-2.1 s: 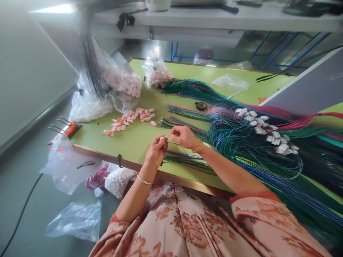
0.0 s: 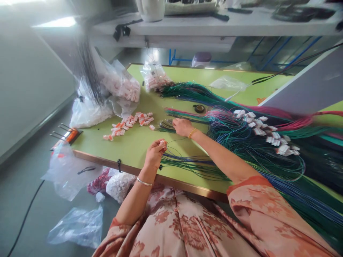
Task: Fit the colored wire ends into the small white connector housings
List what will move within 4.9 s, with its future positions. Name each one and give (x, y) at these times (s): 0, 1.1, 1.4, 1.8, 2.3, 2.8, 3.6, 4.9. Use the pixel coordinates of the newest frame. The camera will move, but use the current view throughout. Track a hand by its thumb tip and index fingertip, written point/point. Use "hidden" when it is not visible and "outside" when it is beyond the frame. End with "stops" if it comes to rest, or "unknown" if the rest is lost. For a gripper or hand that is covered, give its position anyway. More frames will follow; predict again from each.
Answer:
small white and orange connector housing: (163, 143) (163, 140) (164, 140) (165, 140) (167, 141) (169, 141) (168, 138) (173, 133)
thin dark green wire: (181, 156) (184, 159) (185, 161) (186, 163) (187, 165) (188, 165) (181, 156) (185, 155)
thin gray wire: (181, 129) (182, 151) (184, 152) (184, 153) (186, 154) (188, 154) (185, 150) (190, 152)
thin colored wire: hidden hidden hidden hidden hidden hidden (183, 115) (188, 135)
left hand: (165, 142)/(163, 141) (164, 139)/(162, 137) (165, 139)/(163, 137) (166, 139)/(163, 137) (168, 140)/(166, 139) (171, 139)/(169, 139) (170, 137)/(168, 136) (175, 131)/(172, 130)
right hand: (175, 126)/(174, 126) (169, 141)/(170, 140) (171, 143)/(171, 143) (171, 143)/(171, 144) (171, 144)/(171, 146) (172, 142)/(173, 143) (177, 117)/(176, 118) (177, 135)/(179, 136)

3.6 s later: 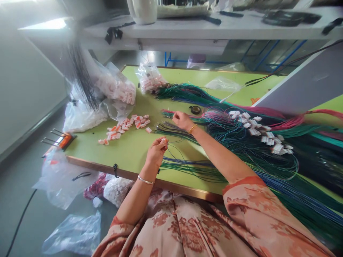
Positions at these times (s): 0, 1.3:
small white and orange connector housing: (164, 141) (170, 136)
thin colored wire: (180, 117) (184, 137)
left hand: (166, 140)/(164, 139) (171, 134)/(168, 133)
right hand: (173, 120)/(172, 120) (174, 137)/(175, 139)

